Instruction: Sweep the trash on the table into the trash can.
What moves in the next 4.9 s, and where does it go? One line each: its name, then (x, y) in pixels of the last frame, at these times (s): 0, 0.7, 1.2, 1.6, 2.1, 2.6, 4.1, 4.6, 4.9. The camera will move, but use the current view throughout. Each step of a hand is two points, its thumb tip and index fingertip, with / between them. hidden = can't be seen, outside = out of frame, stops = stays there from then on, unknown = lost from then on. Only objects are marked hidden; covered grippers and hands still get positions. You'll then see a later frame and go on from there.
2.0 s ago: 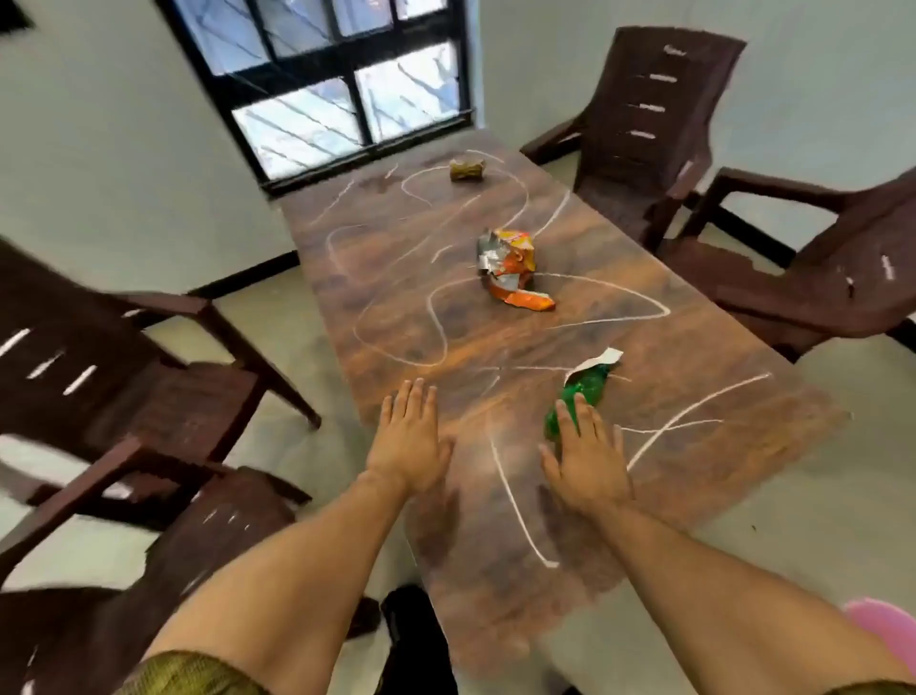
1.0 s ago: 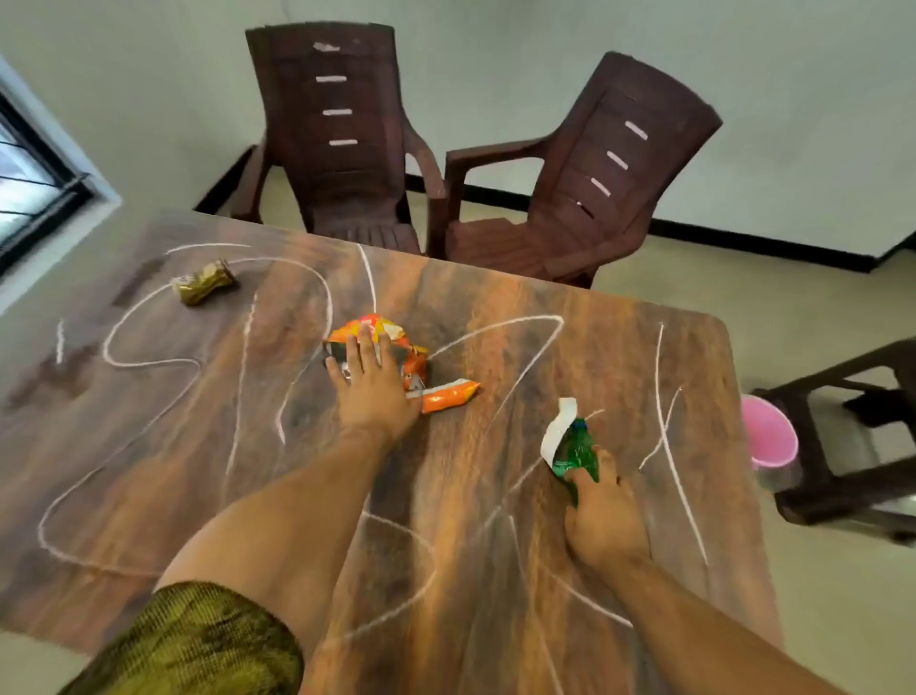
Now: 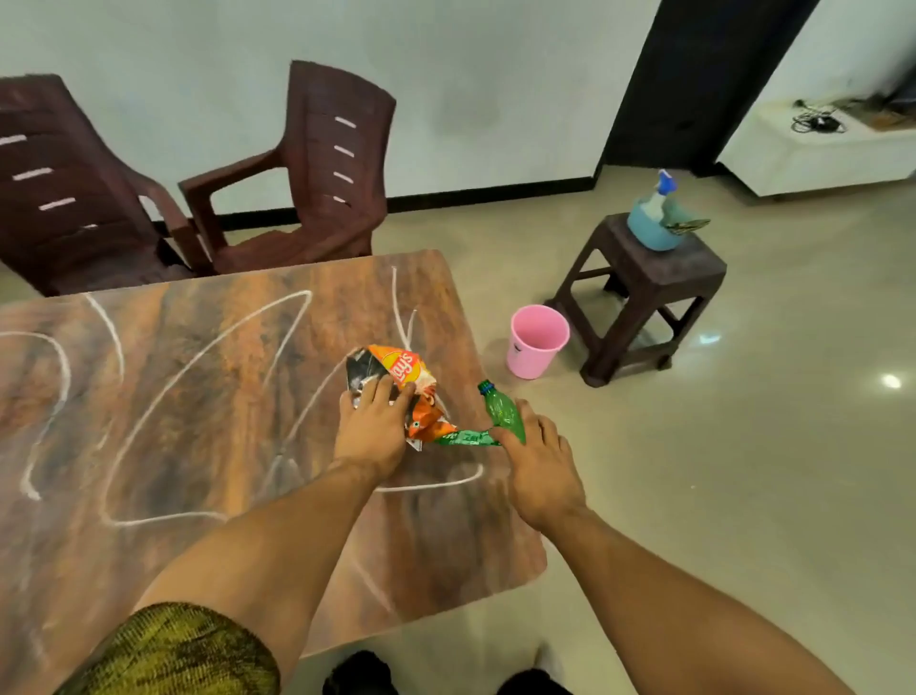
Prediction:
orange Lay's chip bag: (402, 387) (582, 341) (555, 273) (534, 300) (529, 315) (542, 311) (542, 340) stops
green plastic bottle: (504, 413) (637, 340) (606, 246) (556, 300) (544, 301) (544, 301) hidden hidden hidden
left hand: (402, 420)/(406, 389) (596, 365)/(590, 327) (566, 284)/(556, 260) (543, 308)/(532, 290) (540, 321)/(526, 307) (549, 322)/(538, 312) (560, 324)/(527, 321) (548, 587)/(497, 608) (456, 663)/(400, 674)
right hand: (516, 462)/(491, 424) (670, 369)/(650, 324) (626, 271)/(613, 236) (570, 315)/(554, 295) (548, 313)/(546, 307) (549, 311)/(546, 308) (557, 320)/(535, 307) (543, 568)/(493, 552) (455, 579)/(414, 553)

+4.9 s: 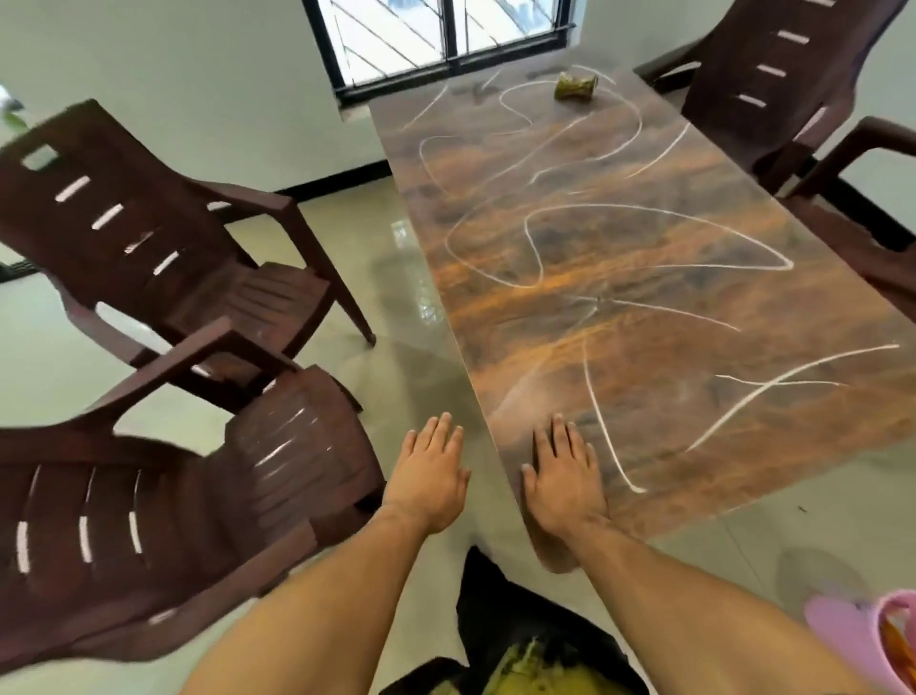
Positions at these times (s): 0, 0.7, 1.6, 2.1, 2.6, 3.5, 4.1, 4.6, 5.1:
crushed gold can: (575, 86) (575, 86) (575, 86) (575, 86) (561, 95) (518, 259) (497, 340) (637, 453) (785, 518)
left hand: (467, 462)/(457, 420) (506, 296)/(511, 270) (473, 140)/(489, 127) (484, 98)/(498, 83) (485, 95)/(495, 88) (493, 210)/(532, 200) (576, 319)/(620, 317) (641, 390)/(693, 360) (640, 386)/(689, 358)
right hand: (527, 462)/(542, 424) (522, 386)/(544, 373) (493, 136)/(519, 123) (546, 76)/(572, 58) (557, 95)/(570, 75) (503, 256)/(530, 255) (484, 344)/(521, 340) (618, 458)/(665, 448) (786, 545)/(810, 505)

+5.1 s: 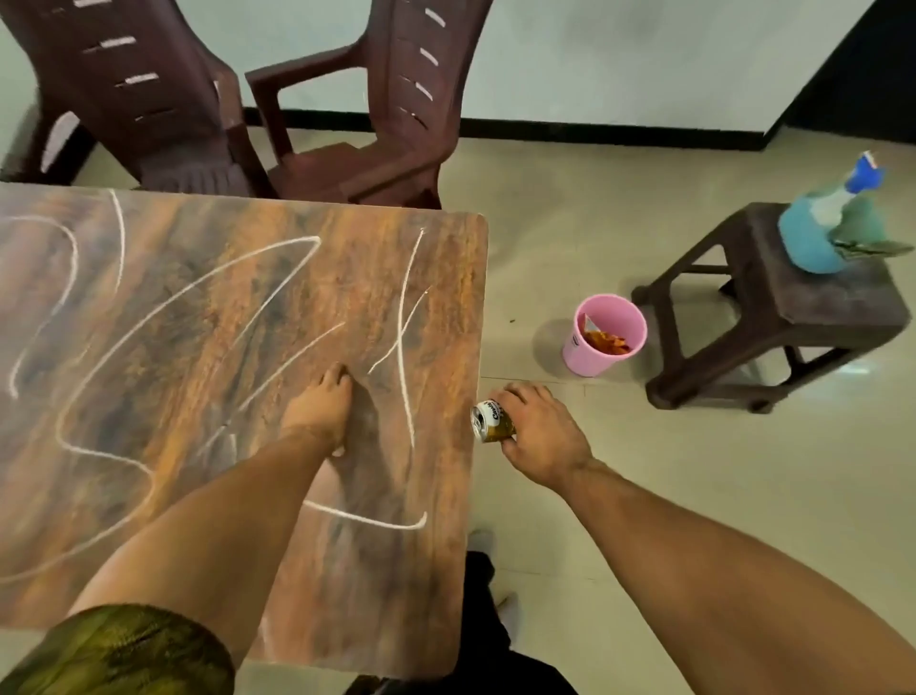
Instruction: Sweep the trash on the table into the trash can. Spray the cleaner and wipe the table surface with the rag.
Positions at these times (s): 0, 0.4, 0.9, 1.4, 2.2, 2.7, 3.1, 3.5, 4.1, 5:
crushed gold can: (494, 420) (563, 347) (648, 278) (637, 304) (667, 260) hidden hidden hidden hidden hidden
spray bottle with blue nozzle: (839, 198) (839, 198) (839, 198) (839, 198) (839, 198) (839, 198) (839, 198) (839, 198) (846, 194) (757, 211)
green checked rag: (870, 249) (870, 249) (870, 249) (870, 249) (870, 249) (870, 249) (870, 249) (870, 249) (872, 229) (828, 205)
left hand: (336, 450)/(339, 384) (498, 379)/(487, 309) (601, 295)/(586, 256) (625, 318)/(613, 292) (673, 295)/(654, 267) (774, 238)/(755, 203) (885, 214)/(848, 197) (882, 201)/(854, 194) (863, 193)/(845, 183) (763, 178)/(768, 182)
right hand: (511, 439)/(492, 397) (585, 362)/(561, 322) (664, 289)/(645, 261) (633, 305)/(640, 306) (685, 283)/(680, 278) (794, 235)/(791, 211) (913, 224)/(909, 203) (902, 253)/(875, 225) (895, 226)/(868, 220) (850, 193)/(832, 200)

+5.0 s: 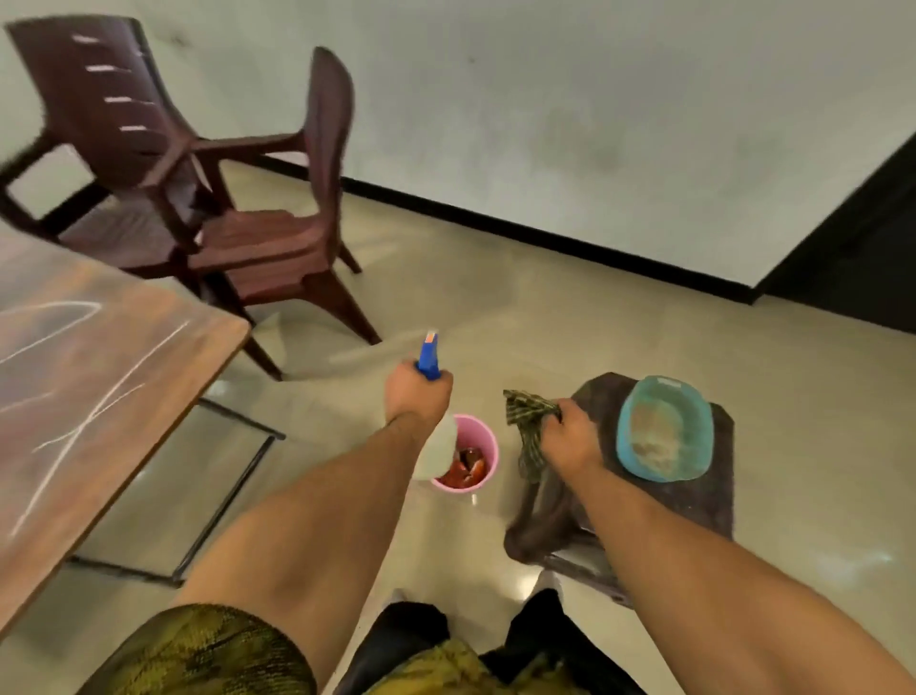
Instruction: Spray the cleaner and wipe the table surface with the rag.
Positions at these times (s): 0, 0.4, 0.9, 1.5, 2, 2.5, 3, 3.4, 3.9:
spray bottle with blue nozzle: (432, 408) (160, 477) (120, 479) (129, 393) (97, 392) (85, 366) (59, 368) (89, 381) (81, 445)
green checked rag: (531, 423) (290, 437) (182, 398) (154, 267) (158, 351) (133, 329) (108, 318) (181, 333) (152, 381)
left hand: (441, 376)/(433, 384) (183, 448)/(169, 431) (108, 440)/(97, 447) (124, 351)/(102, 362) (90, 345)/(76, 353) (79, 324)/(61, 328) (54, 323)/(36, 327) (82, 339)/(59, 343) (76, 415)/(50, 426)
right hand: (549, 419)/(545, 418) (267, 429)/(284, 431) (163, 388)/(182, 383) (142, 265)/(142, 253) (177, 384)/(145, 372) (139, 348)/(115, 345) (116, 343)/(90, 334) (189, 364)/(167, 348) (157, 409)/(150, 372)

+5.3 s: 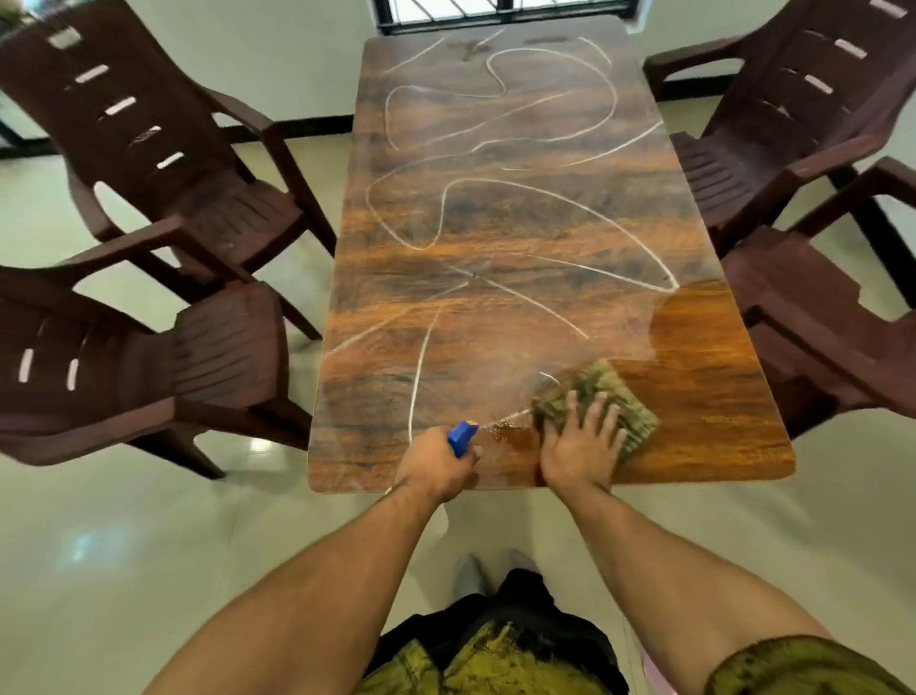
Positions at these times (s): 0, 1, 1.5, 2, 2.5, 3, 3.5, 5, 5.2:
spray bottle with blue nozzle: (444, 470) (306, 471) (236, 446) (260, 417) (291, 322) (308, 294) (388, 262) (595, 246) (607, 237)
green checked rag: (597, 410) (446, 453) (316, 445) (319, 404) (348, 348) (387, 322) (493, 369) (652, 311) (690, 314)
left hand: (476, 448)/(454, 459) (338, 455)/(320, 462) (275, 437)/(261, 437) (293, 415)/(283, 412) (323, 318)/(315, 317) (341, 295)/(338, 290) (428, 275)/(418, 259) (647, 254)/(639, 250) (659, 249)/(646, 238)
right hand: (546, 422)/(573, 393) (427, 489)/(435, 449) (301, 484)/(307, 444) (302, 440)/(319, 404) (300, 377)/(329, 359) (345, 326)/(380, 304) (458, 340)/(486, 369) (622, 290)/(660, 294) (667, 290)/(705, 297)

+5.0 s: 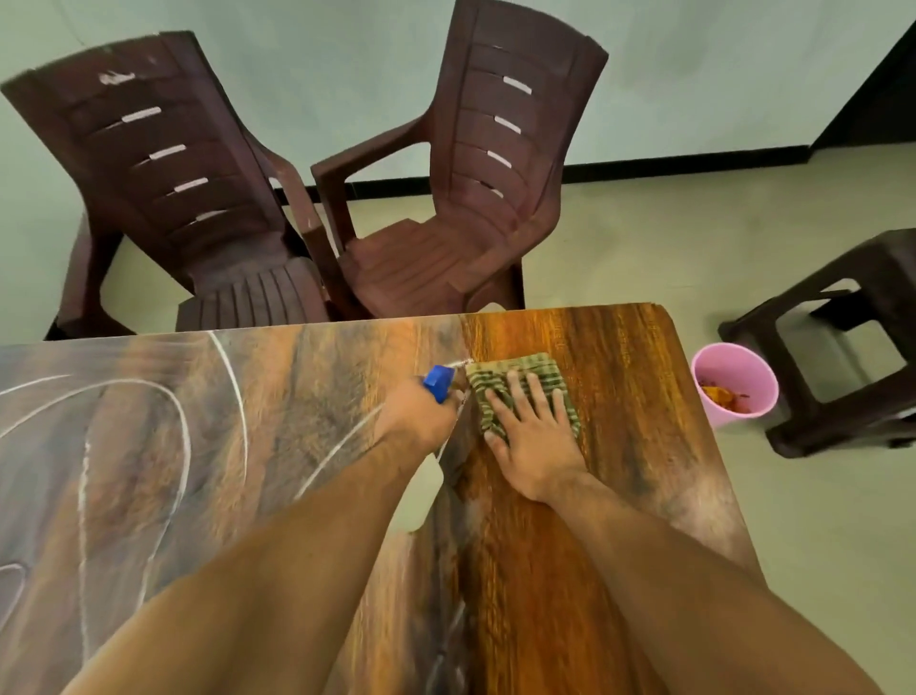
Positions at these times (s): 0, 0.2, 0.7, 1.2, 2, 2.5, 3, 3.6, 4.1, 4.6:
spray bottle with blue nozzle: (425, 451) (410, 434) (357, 427) (311, 592) outside outside outside outside outside (167, 681)
green checked rag: (521, 396) (520, 357) (436, 330) (497, 421) outside outside outside outside outside (317, 587)
left hand: (455, 391)/(441, 398) (442, 375)/(425, 387) (390, 365)/(372, 374) (362, 507)/(329, 533) outside outside outside outside outside (231, 614)/(195, 631)
right hand: (489, 425)/(492, 382) (490, 374)/(496, 339) (412, 361)/(412, 328) (449, 438)/(468, 398) outside outside outside outside outside (238, 641)/(279, 570)

